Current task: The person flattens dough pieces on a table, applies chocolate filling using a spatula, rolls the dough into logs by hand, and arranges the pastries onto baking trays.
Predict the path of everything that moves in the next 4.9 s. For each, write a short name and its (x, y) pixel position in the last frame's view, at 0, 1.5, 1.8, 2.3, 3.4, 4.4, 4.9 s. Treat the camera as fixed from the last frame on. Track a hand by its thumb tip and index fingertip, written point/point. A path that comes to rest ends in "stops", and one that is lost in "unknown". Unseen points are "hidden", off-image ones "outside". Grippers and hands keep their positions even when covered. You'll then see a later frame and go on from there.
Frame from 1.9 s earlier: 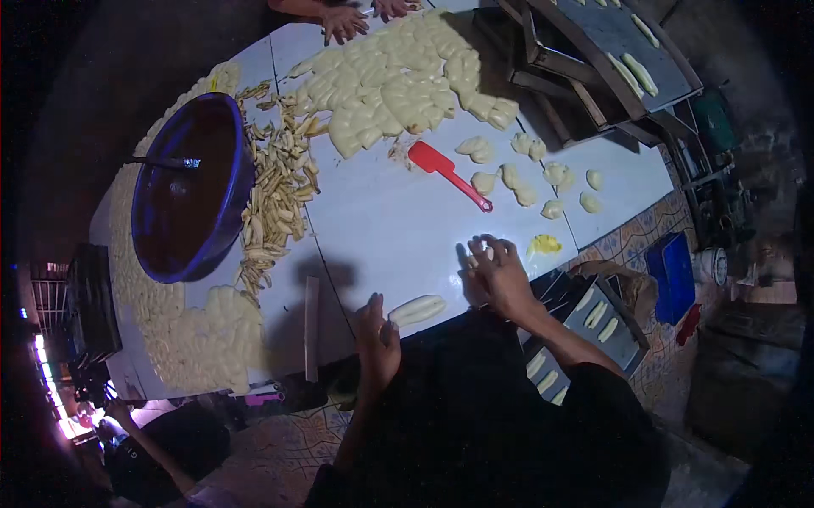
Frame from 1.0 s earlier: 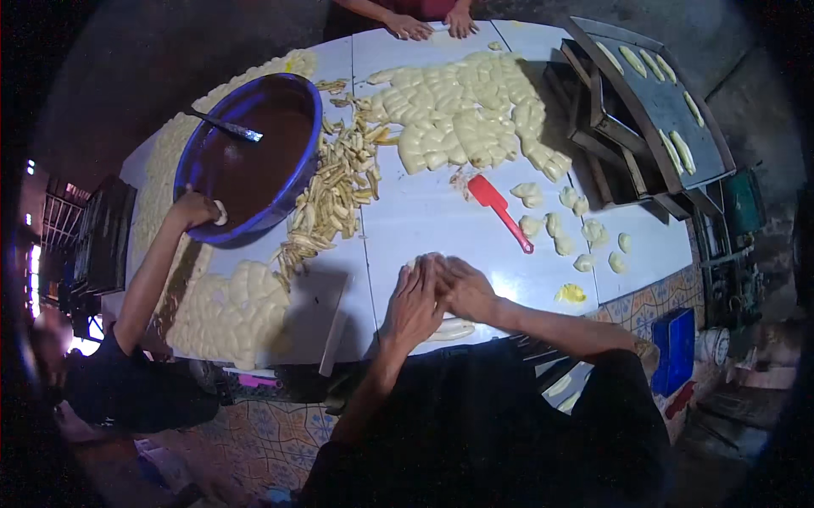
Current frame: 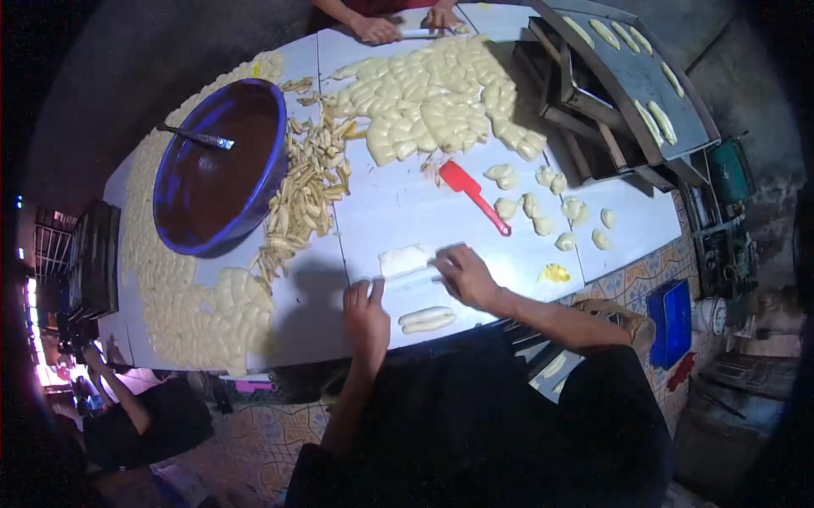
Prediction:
red spatula: (471, 192) (265, 155) (260, 181) (369, 210) (473, 199) stops
white rolling pin: (401, 278) (322, 324) (319, 328) (316, 327) (316, 324) (311, 308) (321, 287)
banana slice: hidden hidden hidden hidden hidden (386, 240) (399, 262)
left hand: (376, 297)/(377, 281) (338, 323)/(323, 305) (333, 323)/(324, 314) (330, 326)/(319, 307) (328, 327)/(315, 305) (329, 301)/(310, 283) (387, 261)/(388, 254)
right hand: (438, 277)/(433, 259) (262, 159)/(264, 153) (268, 194)/(266, 187) (372, 222)/(348, 225) (310, 228)/(303, 222) (393, 235)/(379, 230) (412, 258)/(406, 252)

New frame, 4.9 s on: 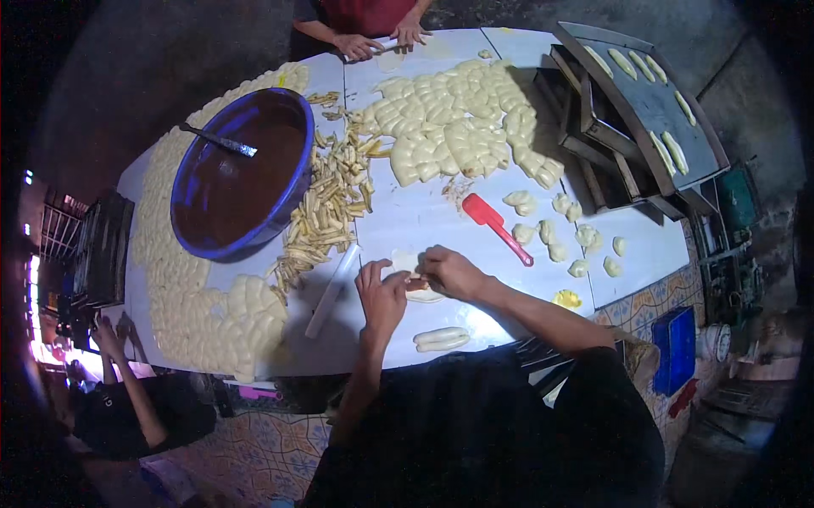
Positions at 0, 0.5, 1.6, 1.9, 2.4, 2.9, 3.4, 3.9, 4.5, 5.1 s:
pale dough piece: (416, 279) (417, 269) (412, 245) (413, 255) (438, 324) stops
pale dough piece: (523, 234) (523, 234) (523, 234) (523, 234) (523, 234) (523, 234) (523, 234) (523, 234) (442, 283) (417, 281)
left hand: (404, 277)/(406, 271) (408, 284)/(410, 281) (394, 226)/(375, 203) (402, 270)/(401, 248) (394, 336)/(392, 317) (355, 327)/(341, 312) (358, 338)/(344, 322) (354, 319)/(333, 303) (425, 273)/(435, 262) (425, 290)/(414, 258)
right hand: (429, 276)/(424, 270) (439, 282)/(432, 274) (426, 219)/(425, 203) (434, 261)/(423, 253) (492, 314)/(486, 290) (531, 327)/(538, 310) (411, 290)/(398, 258) (469, 257)/(465, 250) (462, 283)/(447, 254) (434, 294)/(423, 269)

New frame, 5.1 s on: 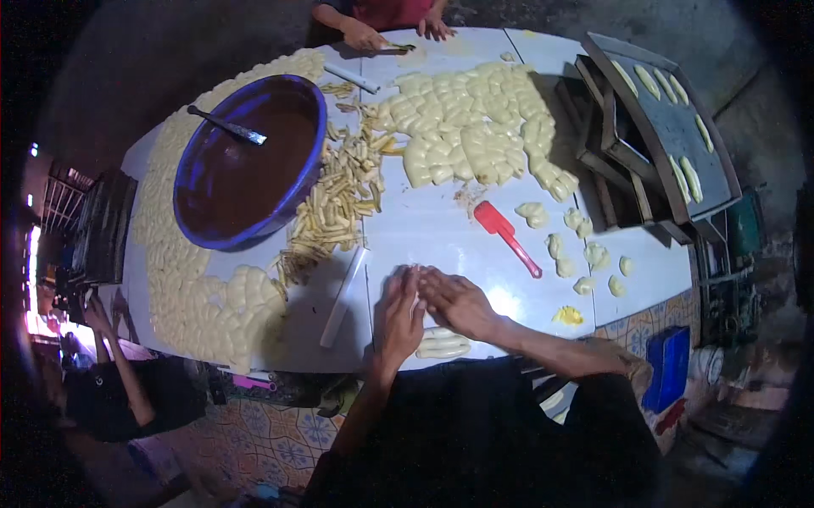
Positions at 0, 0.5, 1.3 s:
white rolling pin: (343, 297) (339, 298) (417, 278)
left hand: (426, 297)/(417, 264) (354, 306)/(328, 290) (406, 266)/(390, 237)
right hand: (435, 301)/(425, 275) (445, 301)/(438, 278) (441, 263)/(435, 246)

